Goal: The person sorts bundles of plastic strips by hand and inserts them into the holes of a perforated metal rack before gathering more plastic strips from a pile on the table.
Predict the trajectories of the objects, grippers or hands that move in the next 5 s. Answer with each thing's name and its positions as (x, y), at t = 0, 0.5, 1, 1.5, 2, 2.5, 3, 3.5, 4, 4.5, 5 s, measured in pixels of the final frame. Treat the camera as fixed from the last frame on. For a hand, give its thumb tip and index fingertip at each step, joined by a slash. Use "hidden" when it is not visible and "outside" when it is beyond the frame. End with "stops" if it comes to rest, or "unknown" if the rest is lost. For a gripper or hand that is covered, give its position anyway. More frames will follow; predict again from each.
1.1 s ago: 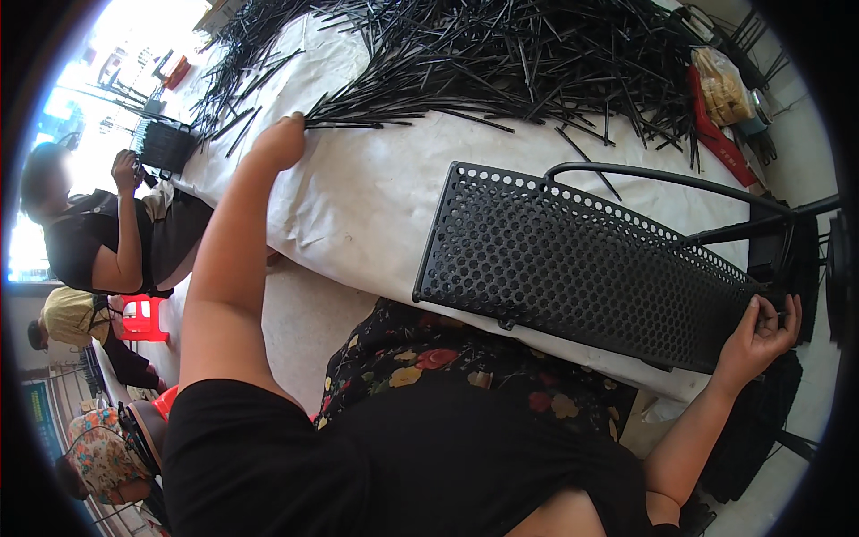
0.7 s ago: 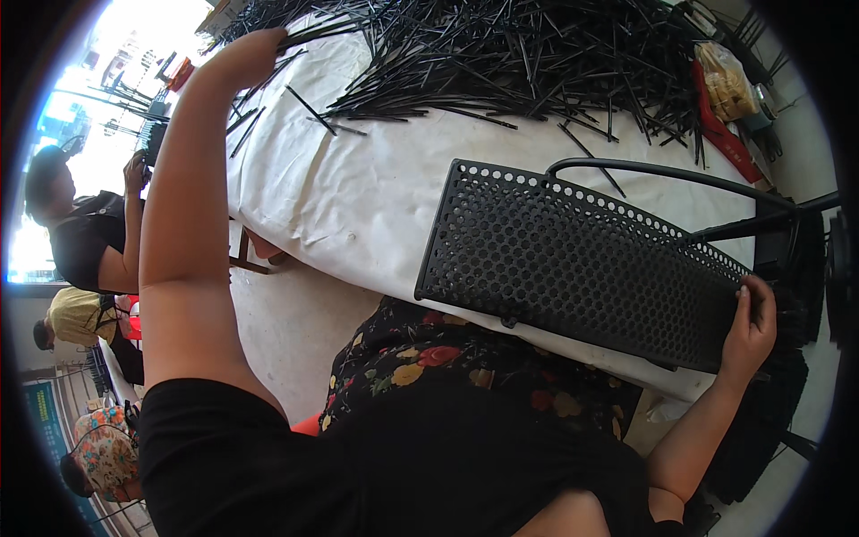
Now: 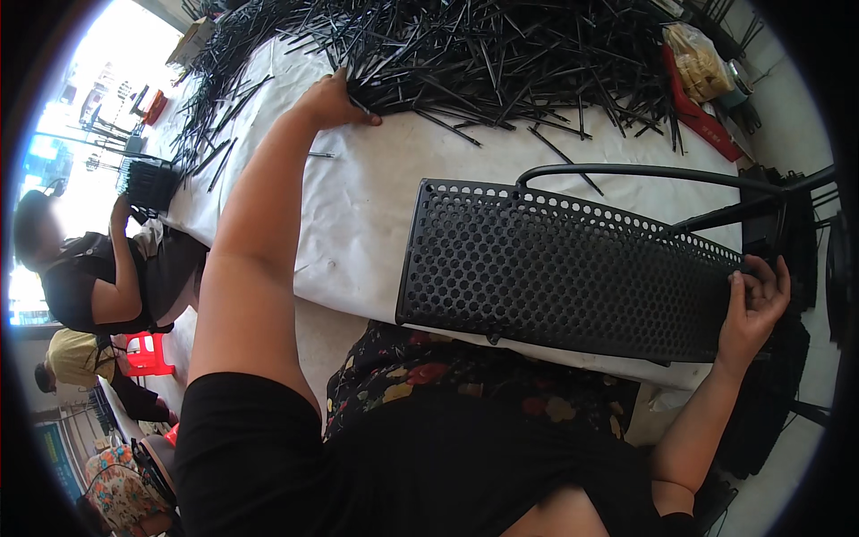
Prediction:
bundle of black plastic strips: (369, 89) (387, 88) (396, 90) (406, 91) (406, 87) (414, 87) outside (401, 29) outside outside (384, 7)
left hand: (374, 125)/(343, 75) (374, 108)/(365, 64) (372, 104)/(362, 79) (385, 107)/(372, 80) (384, 109)/(375, 72) (388, 105)/(374, 77) outside (336, 26)/(362, 5) outside (323, 10)/outside outside
right hand: (742, 275)/(775, 256) (750, 279)/(788, 274) (747, 282)/(773, 269) (751, 286)/(785, 280) (760, 286)/(786, 281) (763, 295)/(796, 306) (759, 292)/(767, 276) (758, 292)/(762, 277) (752, 290)/(759, 274) (757, 293)/(782, 279) (747, 272)/(753, 265)

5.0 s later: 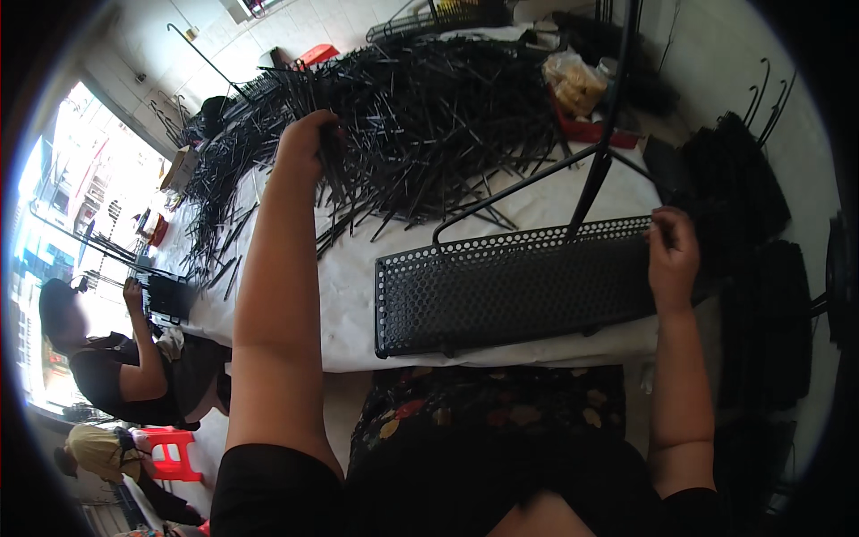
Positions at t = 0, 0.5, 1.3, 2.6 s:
bundle of black plastic strips: (329, 145) (534, 332) (500, 330) (503, 370)
left hand: (334, 115)/(333, 119) (532, 377)/(551, 340) (512, 349)/(523, 338) (521, 381)/(533, 369)
right hand: (657, 226)/(659, 217) (593, 198)/(548, 212) (526, 423)/(499, 417) (495, 324)/(513, 295)

